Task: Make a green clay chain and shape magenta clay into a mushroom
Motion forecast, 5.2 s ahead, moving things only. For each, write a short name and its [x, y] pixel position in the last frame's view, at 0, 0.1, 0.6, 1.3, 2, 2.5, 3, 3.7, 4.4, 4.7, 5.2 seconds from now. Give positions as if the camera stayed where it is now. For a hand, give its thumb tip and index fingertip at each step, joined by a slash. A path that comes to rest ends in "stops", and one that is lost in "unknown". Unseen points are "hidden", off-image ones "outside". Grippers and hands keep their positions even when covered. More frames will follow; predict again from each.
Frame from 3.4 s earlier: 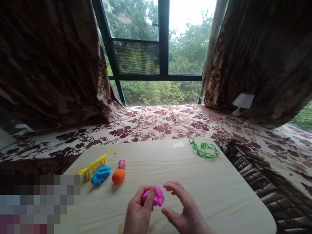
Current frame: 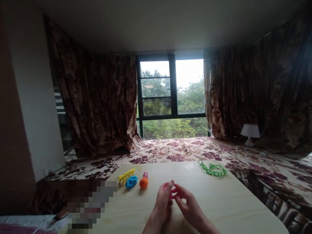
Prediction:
magenta clay lump: [172, 194] [170, 196] [174, 197] [180, 193] [185, 196] [185, 199] [177, 205] [182, 200] [180, 194] [175, 190] [174, 194]
left hand: [172, 182]/[173, 184] [171, 184]/[172, 186] [172, 185]/[177, 189] [132, 173]/[130, 174] [136, 170]/[134, 169] [147, 180]/[145, 184] [150, 177]/[150, 174] [163, 194]/[164, 192] [174, 190]/[173, 186] [172, 186]/[174, 183] [178, 186]/[177, 196]
right hand: [177, 197]/[172, 187] [180, 198]/[175, 190] [179, 196]/[177, 187] [178, 193]/[178, 186] [181, 194]/[181, 191] [180, 193]/[184, 204] [173, 189]/[174, 200] [176, 188]/[178, 194] [181, 178]/[180, 187] [177, 180]/[175, 188] [184, 178]/[176, 179]

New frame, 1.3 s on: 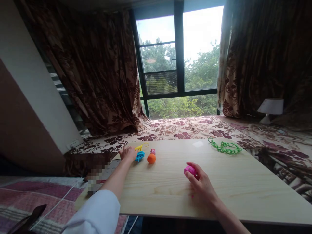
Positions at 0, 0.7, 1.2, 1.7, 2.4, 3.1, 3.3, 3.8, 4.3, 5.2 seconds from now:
magenta clay lump: [190, 171] [196, 174] [197, 178] [187, 183] [192, 177] [190, 172] [184, 168] [183, 172] [187, 163] [189, 171]
left hand: [137, 150]/[136, 151] [142, 147]/[139, 146] [154, 156]/[151, 160] [156, 155]/[156, 151] [171, 171]/[172, 169] [183, 168]/[182, 163] [181, 164]/[183, 161] [188, 165]/[187, 174] unknown
right hand: [188, 171]/[187, 164] [192, 172]/[191, 169] [190, 172]/[195, 182] [182, 167]/[183, 177] [185, 166]/[187, 171] [192, 156]/[190, 165] [187, 158]/[184, 166] [195, 156]/[185, 157] [187, 161]/[183, 160] [193, 162]/[187, 163]

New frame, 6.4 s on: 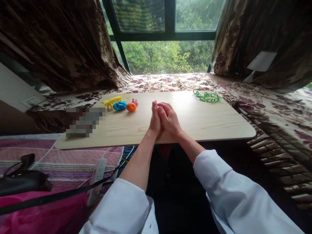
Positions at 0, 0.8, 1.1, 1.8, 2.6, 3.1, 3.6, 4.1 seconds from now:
magenta clay lump: hidden [163, 108] [164, 112] [166, 111] [162, 114] [168, 115] [165, 108] [163, 108]
right hand: [162, 107]/[158, 106] [173, 100]/[164, 100] [173, 100]/[165, 105] [171, 102]/[166, 108] [167, 101]/[162, 99] [172, 99]/[169, 110] [175, 97]/[168, 97] [174, 99]/[167, 100]

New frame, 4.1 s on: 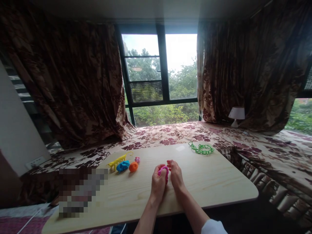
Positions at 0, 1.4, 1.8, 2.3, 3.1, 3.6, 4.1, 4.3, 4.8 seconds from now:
magenta clay lump: [164, 171] [169, 174] [170, 176] [171, 177] [173, 186] [173, 184] [175, 189] [173, 187] [165, 186]
left hand: [165, 169]/[166, 166] [158, 167]/[165, 162] [170, 175]/[172, 168] [171, 176]/[173, 172] [169, 182]/[170, 185] [171, 187]/[172, 184] [172, 189]/[172, 187] [170, 181]/[169, 183] [153, 174]/[157, 172]
right hand: [173, 161]/[167, 162] [172, 161]/[169, 170] [175, 163]/[170, 165] [175, 172]/[172, 172] [175, 185]/[172, 184] [176, 184]/[173, 183] [175, 193]/[176, 191] [174, 184]/[176, 188] [164, 187]/[166, 182]

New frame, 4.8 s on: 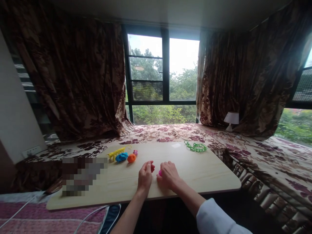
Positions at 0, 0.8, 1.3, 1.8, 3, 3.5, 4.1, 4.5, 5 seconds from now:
magenta clay lump: [160, 174] hidden hidden hidden hidden [190, 174] hidden hidden hidden
left hand: [151, 162]/[154, 162] [154, 163]/[157, 162] [154, 163]/[156, 162] [159, 167]/[158, 164] [164, 170]/[159, 164] stops
right hand: [160, 174]/[161, 170] [169, 163]/[165, 160] [178, 180]/[173, 171] [180, 162]/[180, 159] [171, 174]/[169, 168] [192, 170]/[186, 168] [177, 162]/[178, 158] [184, 178]/[181, 170] [178, 160]/[180, 158]

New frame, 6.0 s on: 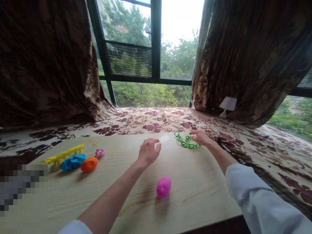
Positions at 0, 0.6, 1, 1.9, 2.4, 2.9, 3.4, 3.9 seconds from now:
green clay chain: [188, 141] [187, 141] [187, 118] [191, 134] [189, 137] [190, 134] [190, 132] [189, 137]
left hand: [160, 144]/[160, 142] [176, 131]/[175, 131] [165, 119]/[164, 120] [185, 125]/[184, 125] [178, 136]/[180, 133] [181, 137]/[182, 136] stops
right hand: [193, 137]/[189, 134] [197, 116]/[196, 117] [217, 106]/[218, 106] [194, 119]/[193, 119] [192, 130]/[190, 128] [197, 120]/[196, 121] [201, 134]/[197, 133] [197, 143]/[193, 140]

